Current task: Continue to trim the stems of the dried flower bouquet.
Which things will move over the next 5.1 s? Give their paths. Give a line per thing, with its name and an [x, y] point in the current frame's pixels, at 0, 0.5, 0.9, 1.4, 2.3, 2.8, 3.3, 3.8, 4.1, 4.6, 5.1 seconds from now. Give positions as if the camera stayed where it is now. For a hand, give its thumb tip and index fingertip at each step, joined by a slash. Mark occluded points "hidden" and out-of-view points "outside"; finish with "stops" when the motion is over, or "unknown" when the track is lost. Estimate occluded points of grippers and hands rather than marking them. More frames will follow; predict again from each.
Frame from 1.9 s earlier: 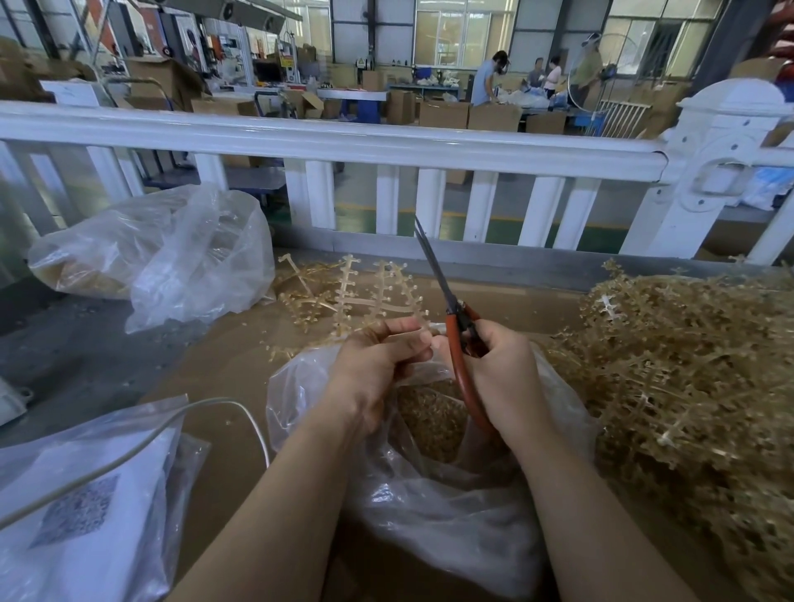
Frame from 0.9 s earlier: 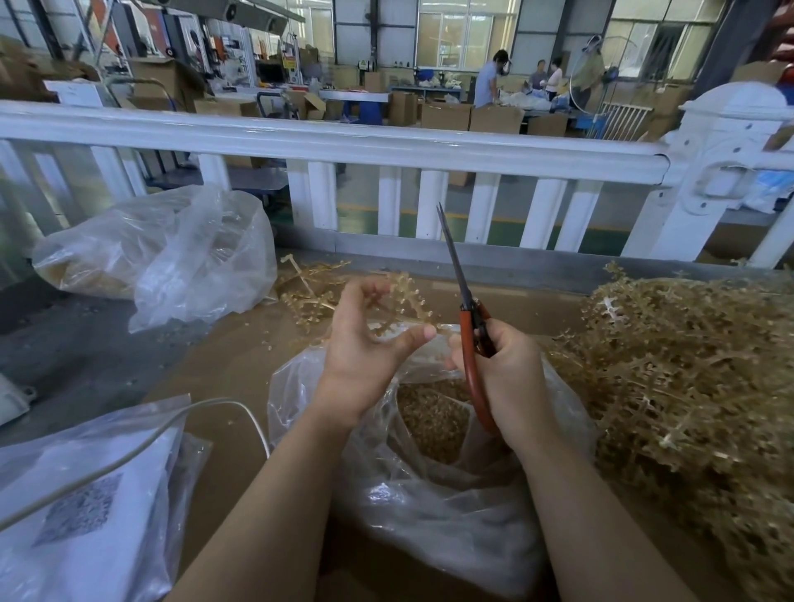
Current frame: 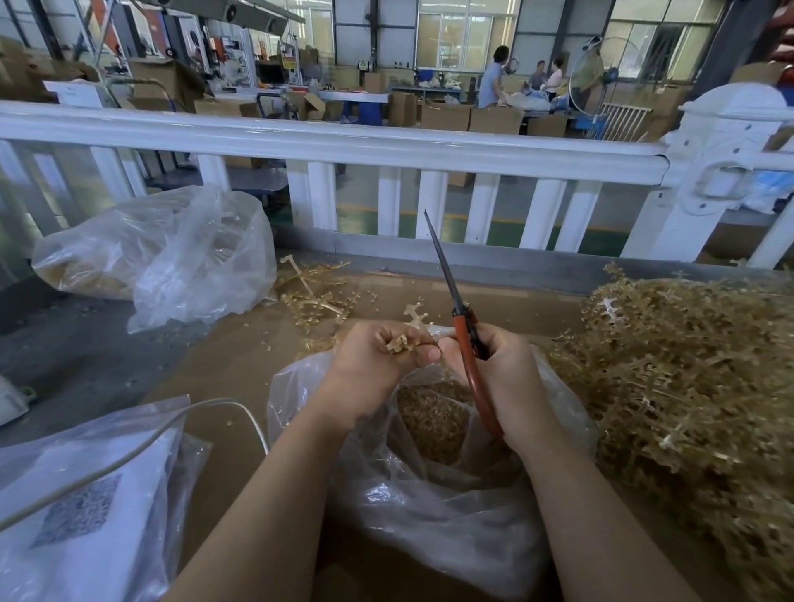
red-handled scissors: [462, 317] [461, 318] [454, 321] [441, 336] stops
golden branched sprig: [408, 334] [408, 334] [389, 322] [371, 314] [371, 318] [375, 321] [378, 314] [380, 317] [379, 315] stops
left hand: [439, 352]/[441, 348] [433, 348]/[437, 349] [423, 330]/[418, 328] [394, 313]/[406, 316] [400, 316]/[403, 324] [410, 324]/[420, 323] [393, 305]/[402, 315] [403, 310]/[415, 314] [397, 306]/[408, 311] [400, 301]/[408, 303] [392, 303]/[401, 308]
right hand: [436, 337]/[441, 347] [439, 346]/[441, 353] [430, 339]/[443, 346] [412, 364]/[442, 344] [417, 366]/[445, 355] [417, 367]/[446, 353] [417, 363]/[448, 358] [413, 364]/[439, 344] stops

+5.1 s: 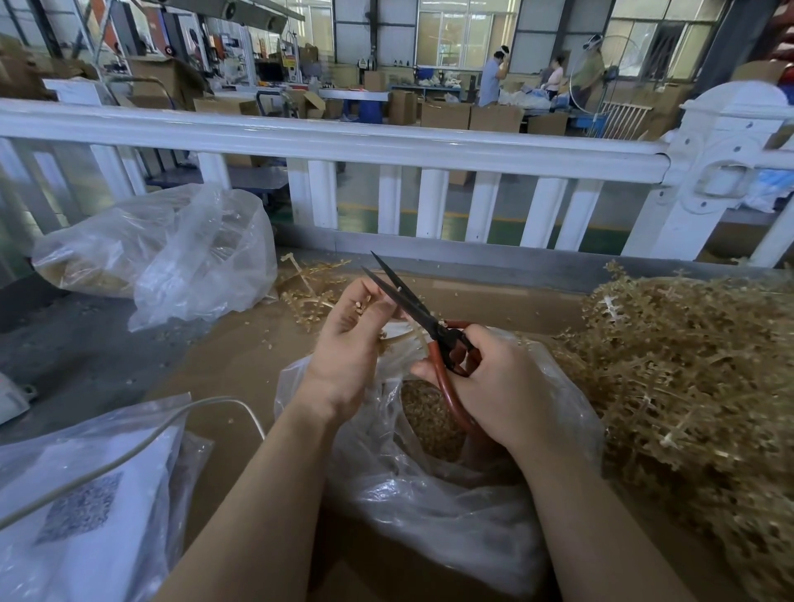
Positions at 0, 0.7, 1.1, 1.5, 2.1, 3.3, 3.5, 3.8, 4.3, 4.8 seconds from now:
red-handled scissors: [443, 335] [442, 334] [456, 320] [476, 307] [496, 298] [446, 329] stops
golden branched sprig: [378, 308] [382, 311] [393, 315] [422, 313] [431, 314] [372, 293] [378, 285] [380, 293] [382, 286] [381, 284]
left hand: [392, 302]/[401, 307] [402, 303]/[415, 301] [406, 308]/[411, 315] [446, 342]/[408, 290] [427, 333]/[410, 333] [373, 284]/[370, 298] [383, 287]/[383, 304] [385, 296]/[385, 305] [390, 300]/[388, 301] [388, 297]/[390, 298]
right hand: [411, 366]/[444, 356] [415, 364]/[443, 351] [422, 342]/[440, 347] [441, 332]/[446, 340] [462, 321]/[459, 331] [414, 355]/[437, 343] [421, 354]/[446, 340] [414, 357]/[446, 345] [418, 360]/[455, 354] [414, 360]/[459, 360]

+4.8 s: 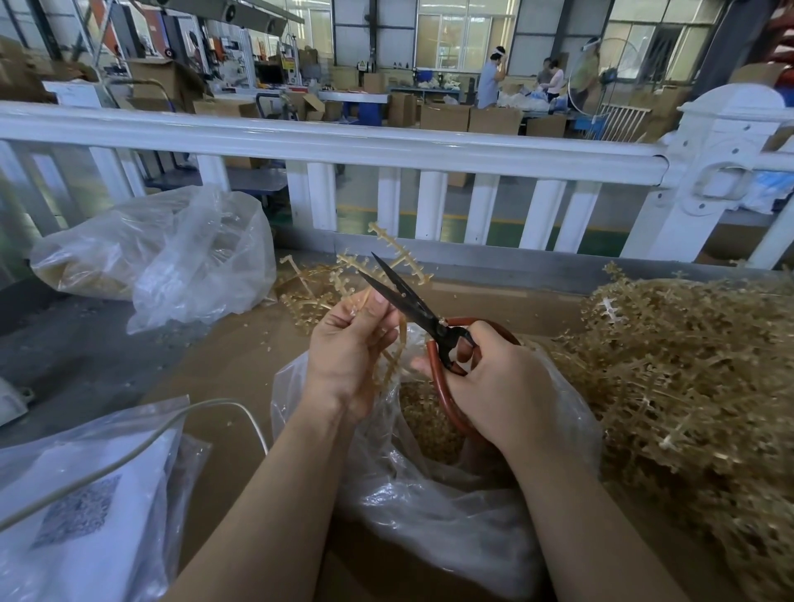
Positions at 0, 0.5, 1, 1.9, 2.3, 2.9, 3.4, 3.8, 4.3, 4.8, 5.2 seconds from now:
golden branched sprig: [380, 285] [380, 285] [380, 286] [387, 292] [387, 292] [386, 292] [380, 300] [380, 304] [396, 310] stops
left hand: [386, 299]/[389, 300] [393, 302]/[396, 309] [395, 300]/[400, 310] [393, 296]/[392, 310] [399, 305]/[398, 315] [393, 300]/[392, 305] [379, 290]/[385, 288] [373, 292]/[379, 291] [389, 307]/[395, 304] [395, 313]/[397, 314] [395, 312]/[395, 311]
right hand: [413, 362]/[458, 362] [415, 355]/[452, 345] [418, 355]/[463, 364] [416, 356]/[455, 346] [414, 354]/[459, 351] [416, 354]/[466, 370] [424, 350]/[470, 374] [427, 344]/[464, 348] [431, 350]/[460, 346] [429, 351]/[458, 353] [432, 349]/[464, 369]

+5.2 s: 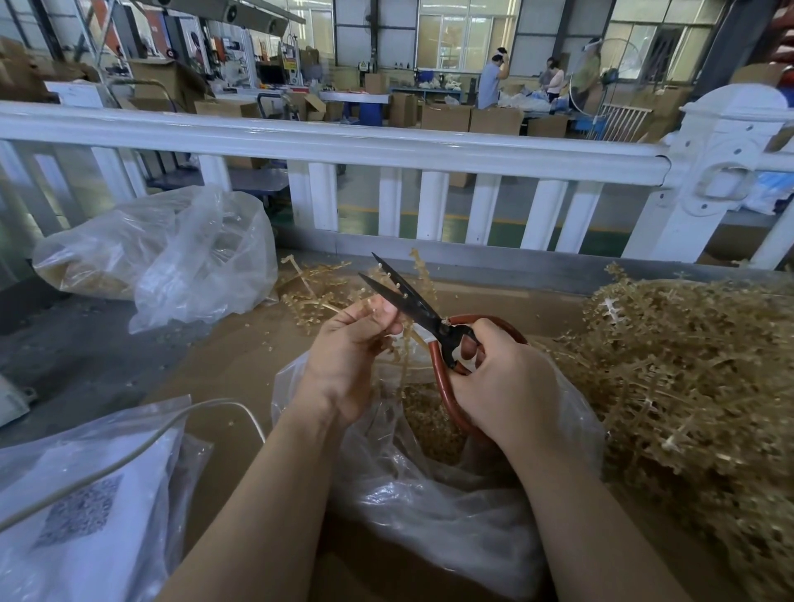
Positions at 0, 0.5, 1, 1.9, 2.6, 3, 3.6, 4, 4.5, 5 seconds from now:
red-handled scissors: [444, 333] [445, 332] [449, 331] [450, 335] [450, 335] [447, 335] [447, 336] [448, 335] [459, 324] [465, 321]
golden branched sprig: [401, 315] [405, 316] [410, 319] [412, 322] [411, 334] [409, 335] [409, 337] [409, 337] [407, 324] [413, 311]
left hand: [399, 312]/[398, 311] [404, 314]/[402, 312] [399, 309]/[404, 301] [386, 300]/[398, 296] [397, 309]/[403, 322] [390, 309]/[399, 315] [398, 314]/[408, 315] [400, 311]/[412, 310] [369, 295]/[377, 290] [376, 294]/[385, 289]
right hand: [435, 349]/[467, 369] [434, 352]/[460, 358] [439, 348]/[462, 363] [438, 350]/[462, 362] [436, 349]/[468, 362] [437, 349]/[462, 361] [436, 350]/[457, 355] [435, 348]/[456, 356] [445, 342]/[451, 353] [436, 338]/[439, 353]

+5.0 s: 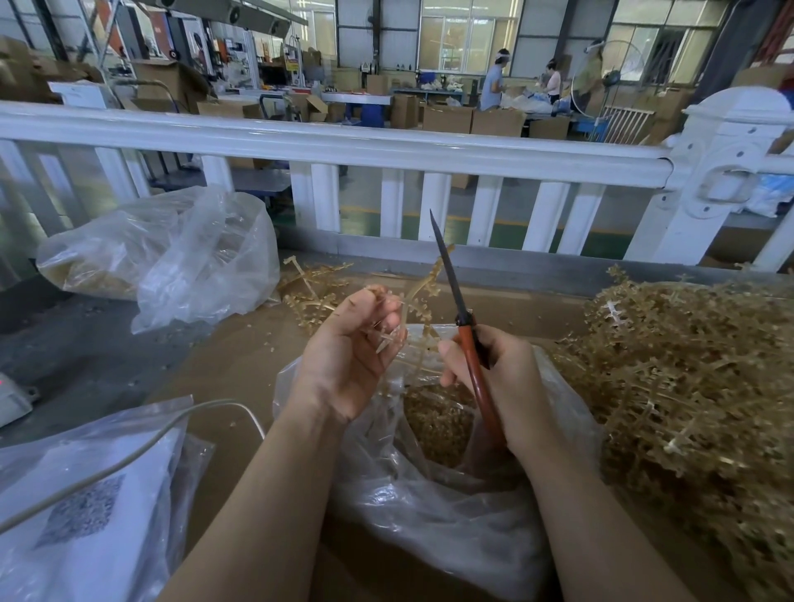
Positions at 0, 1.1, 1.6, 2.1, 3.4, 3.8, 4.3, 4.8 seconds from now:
red-handled scissors: [465, 323] [473, 311] [480, 308] [472, 311] [447, 339] stops
golden branched sprig: [413, 313] [417, 306] [414, 304] [415, 296] [379, 289] [376, 289] [393, 295] [398, 293]
left hand: [377, 296]/[386, 291] [427, 320]/[437, 334] [440, 337]/[438, 332] [439, 336]/[427, 327] [388, 315]/[384, 305] [390, 314]/[380, 308] [397, 319]/[404, 308] [398, 324]/[401, 327]
right hand: [437, 340]/[440, 355] [446, 333]/[444, 343] [448, 333]/[447, 342] [444, 334]/[445, 343] [425, 357]/[457, 357] [424, 360]/[457, 361] [425, 353]/[461, 346] [427, 353]/[467, 351]

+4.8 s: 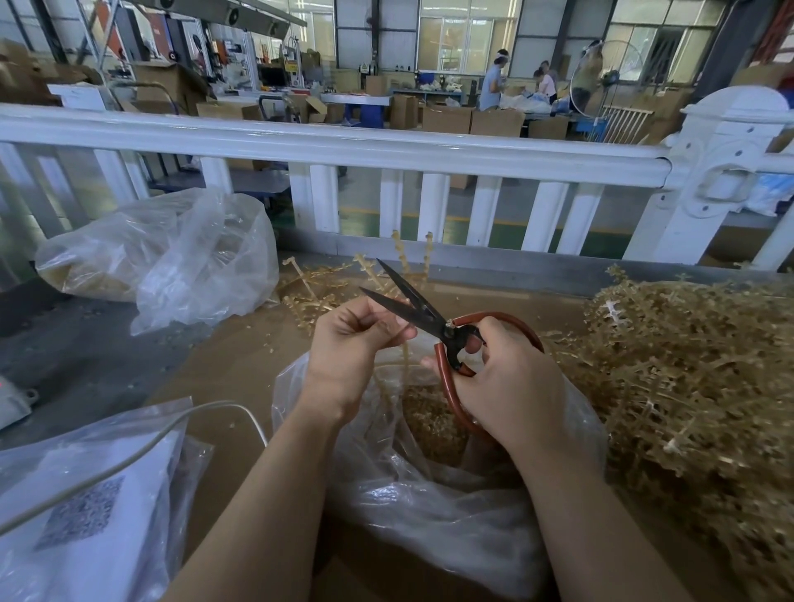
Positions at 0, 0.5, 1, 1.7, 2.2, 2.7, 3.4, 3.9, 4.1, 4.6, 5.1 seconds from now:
golden branched sprig: [398, 293] [397, 293] [402, 295] [416, 304] [409, 297] [403, 298] [403, 297] [405, 300] [409, 302] [407, 300] [414, 301]
left hand: [398, 324]/[401, 327] [400, 321]/[401, 326] [408, 320]/[409, 319] [425, 331]/[414, 336] [411, 313]/[410, 317] [400, 310]/[405, 320] [398, 306]/[404, 307] [395, 313]/[395, 306] [395, 320]/[392, 310] [398, 320]/[401, 314] [403, 322]/[404, 320]
right hand: [428, 353]/[468, 351] [427, 354]/[476, 369] [430, 346]/[451, 358] [434, 342]/[439, 349] [423, 351]/[448, 340] [417, 362]/[455, 349] [424, 356]/[466, 367] [424, 358]/[455, 357] [421, 356]/[457, 355] [422, 356]/[460, 353] [426, 351]/[469, 365]

